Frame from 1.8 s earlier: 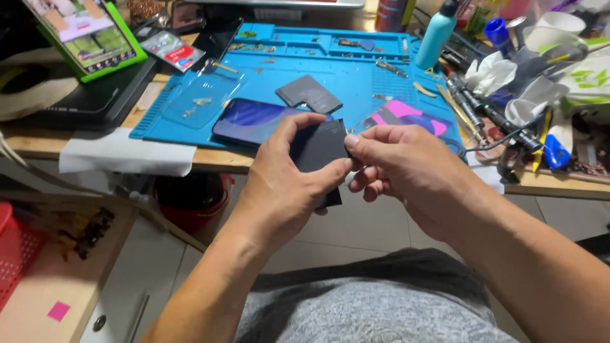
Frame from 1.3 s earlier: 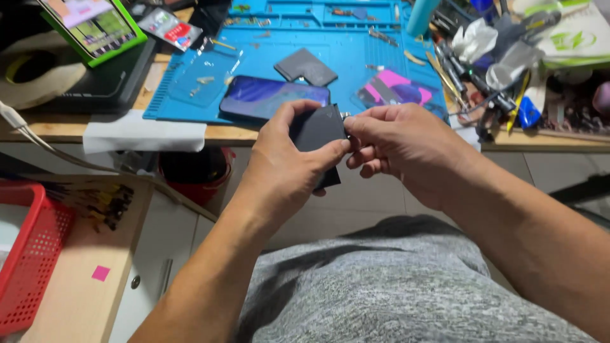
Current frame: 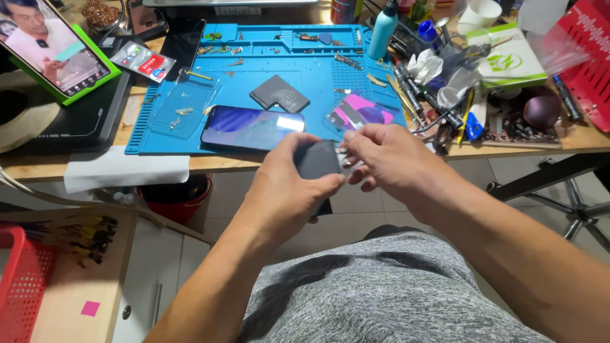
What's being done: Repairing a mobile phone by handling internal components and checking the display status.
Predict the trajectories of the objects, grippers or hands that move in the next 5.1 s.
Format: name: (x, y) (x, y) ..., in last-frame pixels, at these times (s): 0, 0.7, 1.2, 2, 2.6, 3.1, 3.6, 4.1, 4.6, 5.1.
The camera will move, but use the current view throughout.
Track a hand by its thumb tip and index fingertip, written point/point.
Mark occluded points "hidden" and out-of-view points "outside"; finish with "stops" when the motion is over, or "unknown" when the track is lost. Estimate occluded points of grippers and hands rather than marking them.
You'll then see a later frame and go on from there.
black L-shaped phone battery: (317, 164) (211, 138) (179, 124) (164, 118) (178, 119) (184, 113) (187, 118) stops
left hand: (343, 178)/(321, 146) (244, 143)/(217, 128) (213, 133)/(194, 118) (199, 124)/(177, 112) (212, 121)/(182, 113) (211, 123)/(191, 109) (213, 128)/(194, 115) stops
right hand: (347, 137)/(338, 153) (303, 165)/(301, 136) (297, 162)/(306, 136) (279, 160)/(282, 132) (303, 145)/(303, 117) (296, 146)/(294, 112) (274, 159)/(249, 123) (264, 149)/(259, 110) (291, 153)/(293, 112) (291, 153)/(292, 113)

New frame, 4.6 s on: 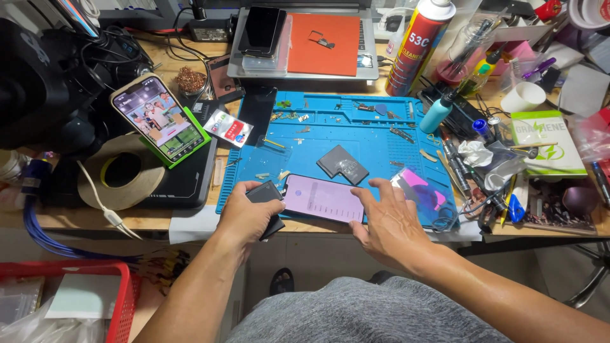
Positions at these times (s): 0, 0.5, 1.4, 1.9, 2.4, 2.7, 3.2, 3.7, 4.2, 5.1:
black L-shaped phone battery: (265, 197) (267, 197) (308, 198) (332, 165) (343, 149) (344, 152) (345, 160) stops
smartphone with lit blue and lilac display: (324, 199) (324, 199) (324, 199) (324, 199) (324, 199) (324, 199) (324, 199) (324, 199) (320, 198) (389, 163)
left hand: (283, 206)/(263, 187) (286, 206)/(265, 186) (330, 213)/(315, 182) (349, 179)/(314, 141) (284, 176)/(265, 171) (280, 185)/(259, 181) (282, 204)/(270, 189) (282, 206)/(273, 191) (283, 201)/(275, 191) (342, 114)/(371, 125)
right hand: (353, 227)/(354, 187) (353, 227)/(353, 188) (329, 189)/(329, 202) (350, 161)/(350, 147) (353, 139)/(361, 131) (351, 138)/(358, 132) (349, 150)/(358, 146) (332, 213)/(326, 166) (343, 228)/(325, 171) (385, 207)/(408, 135)

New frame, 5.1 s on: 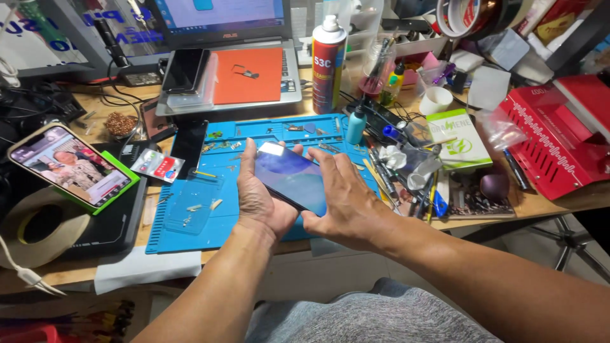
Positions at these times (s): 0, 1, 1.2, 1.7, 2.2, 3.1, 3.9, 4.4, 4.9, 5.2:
smartphone with lit blue and lilac display: (292, 178) (244, 141) (233, 129) (235, 138) (204, 163) (260, 164) (261, 203) (252, 190) (240, 169) (234, 159)
black charging cable: hidden (339, 223) (343, 223) (344, 228) (336, 237) (357, 245) (358, 233) (352, 232) stops
left hand: (246, 138)/(282, 144) (233, 132)/(261, 137) (229, 126)/(265, 133) (211, 145)/(263, 140) (200, 167)/(251, 163) (221, 170)/(269, 162) (192, 220)/(239, 193) (191, 201)/(242, 178) (195, 173)/(248, 162) (198, 172)/(247, 158)
right hand: (304, 220)/(314, 149) (301, 194)/(309, 161) (305, 194)/(302, 176) (313, 178)/(311, 176) (342, 205)/(353, 179) (388, 188)/(381, 184) (304, 190)/(302, 189) (298, 200)/(293, 197) (289, 191)/(298, 207) (286, 214)/(286, 193)

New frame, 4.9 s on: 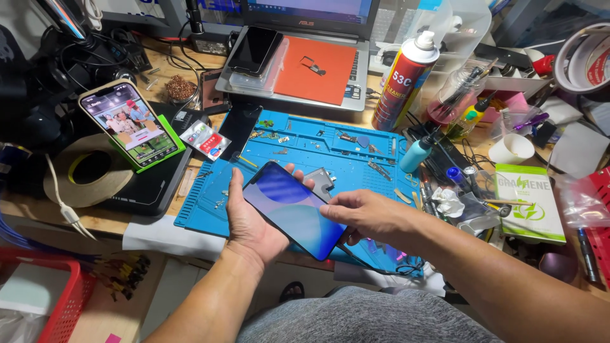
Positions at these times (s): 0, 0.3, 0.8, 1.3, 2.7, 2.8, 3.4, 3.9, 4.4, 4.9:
black charging cable: (372, 268) (374, 264) (378, 263) (379, 265) (389, 258) (389, 258) (383, 259) stops
right hand: (322, 210)/(325, 227) (314, 237)/(317, 209) (316, 235)/(319, 211) (318, 236)/(319, 212) (335, 236)/(345, 233) stops

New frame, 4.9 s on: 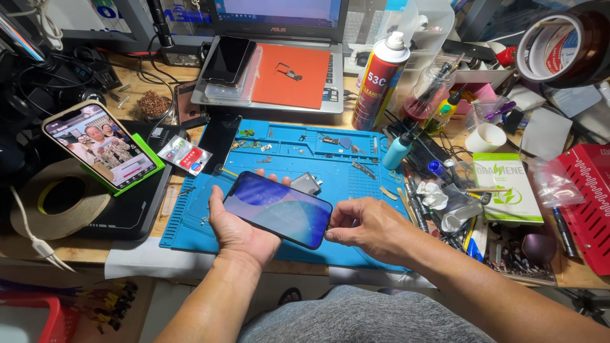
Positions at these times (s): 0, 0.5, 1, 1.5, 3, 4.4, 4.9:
black charging cable: (376, 261) (375, 262) (374, 263) (373, 263) (362, 267) (361, 258) (359, 265)
left hand: (213, 185)/(261, 172) (215, 185)/(261, 173) (214, 184)/(262, 173) (213, 183)/(261, 172) (235, 158)/(285, 161) (230, 159)/(279, 160) (237, 157)/(285, 160)
right hand: (326, 236)/(336, 237) (326, 237)/(336, 238) (326, 238)/(336, 239) (324, 236)/(333, 238) (312, 209)/(322, 163) (328, 196)/(334, 178) (300, 216)/(288, 189)

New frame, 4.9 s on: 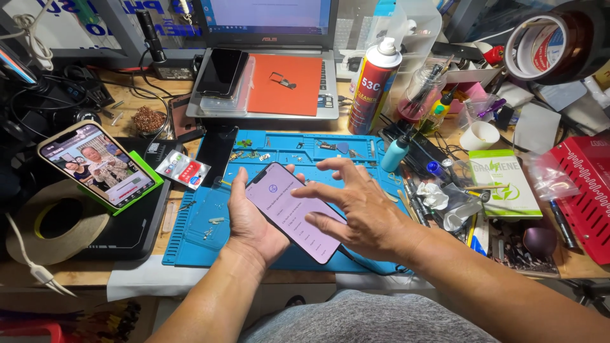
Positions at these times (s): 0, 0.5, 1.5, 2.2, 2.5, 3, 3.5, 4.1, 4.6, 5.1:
black charging cable: (369, 268) (366, 264) (370, 261) (370, 259) (369, 259) (370, 260) (370, 260) (361, 257) (352, 253) (357, 251)
right hand: (308, 222)/(294, 197) (320, 205)/(321, 171) (328, 206)/(329, 176) (326, 208)/(330, 177) (326, 207)/(330, 176) (326, 207)/(327, 174) (326, 207)/(329, 177) (322, 211)/(326, 181) (320, 211)/(325, 185) (320, 207)/(322, 196)

